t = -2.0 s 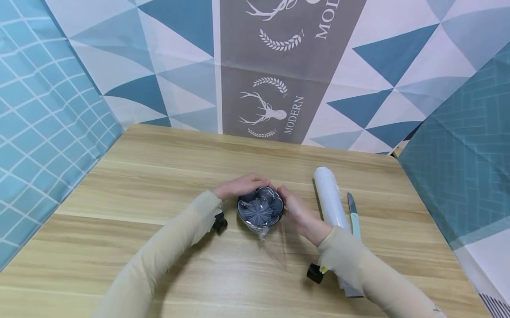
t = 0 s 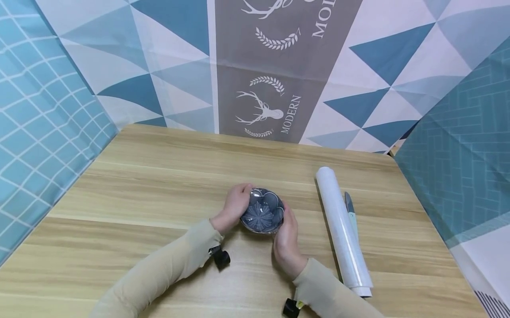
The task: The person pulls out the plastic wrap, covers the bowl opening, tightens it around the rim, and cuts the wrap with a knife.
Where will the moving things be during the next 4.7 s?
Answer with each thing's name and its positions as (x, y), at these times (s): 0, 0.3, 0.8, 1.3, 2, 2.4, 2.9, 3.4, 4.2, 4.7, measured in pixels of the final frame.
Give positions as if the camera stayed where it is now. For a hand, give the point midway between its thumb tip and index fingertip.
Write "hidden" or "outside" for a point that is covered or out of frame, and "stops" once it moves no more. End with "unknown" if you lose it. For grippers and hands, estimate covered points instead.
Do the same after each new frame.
light blue folding knife: (351, 216) (351, 216) (351, 216) (351, 216) (351, 216) (351, 216) hidden hidden hidden (361, 222)
blue patterned bowl: (262, 212) (263, 212) (264, 210) (264, 210) (266, 214) (274, 220) stops
clear sheet of plastic wrap: (262, 212) (264, 211) (265, 209) (265, 209) (268, 215) (274, 220) stops
left hand: (248, 188) (245, 191) (240, 192) (241, 194) (241, 193) (240, 187) (268, 184) (296, 192) (310, 196) (313, 198)
right hand: (279, 205) (279, 202) (277, 195) (277, 193) (278, 196) (298, 202) (329, 198) (352, 202) (362, 227) (358, 228)

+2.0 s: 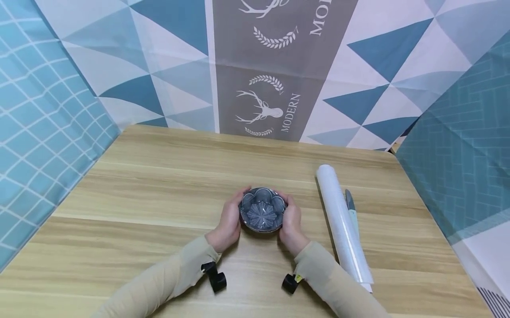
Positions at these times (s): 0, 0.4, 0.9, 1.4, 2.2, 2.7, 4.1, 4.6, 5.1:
light blue folding knife: (352, 214) (352, 214) hidden hidden hidden (357, 218) (347, 195) (333, 191) (322, 186)
left hand: (241, 191) (240, 186) (267, 182) (295, 190) (309, 193) (312, 196) (327, 178) (315, 179) (305, 175)
right hand: (278, 194) (298, 199) (328, 195) (352, 199) (362, 224) (359, 225) (347, 199) (333, 196) (323, 190)

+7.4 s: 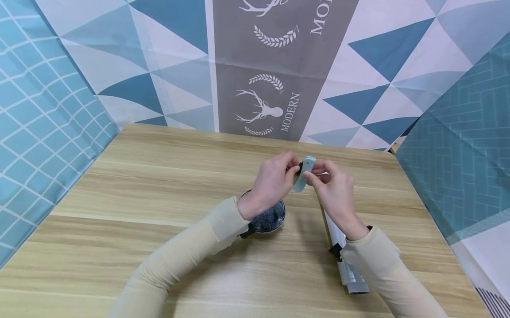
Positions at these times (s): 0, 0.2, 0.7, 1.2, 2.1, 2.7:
light blue folding knife: (304, 173) (304, 174) (306, 173) (309, 177) (366, 211) hidden
left hand: (294, 167) (293, 168) (295, 171) (294, 172) (262, 177) unknown
right hand: (304, 171) (302, 172) (304, 173) (310, 171) (364, 204) unknown

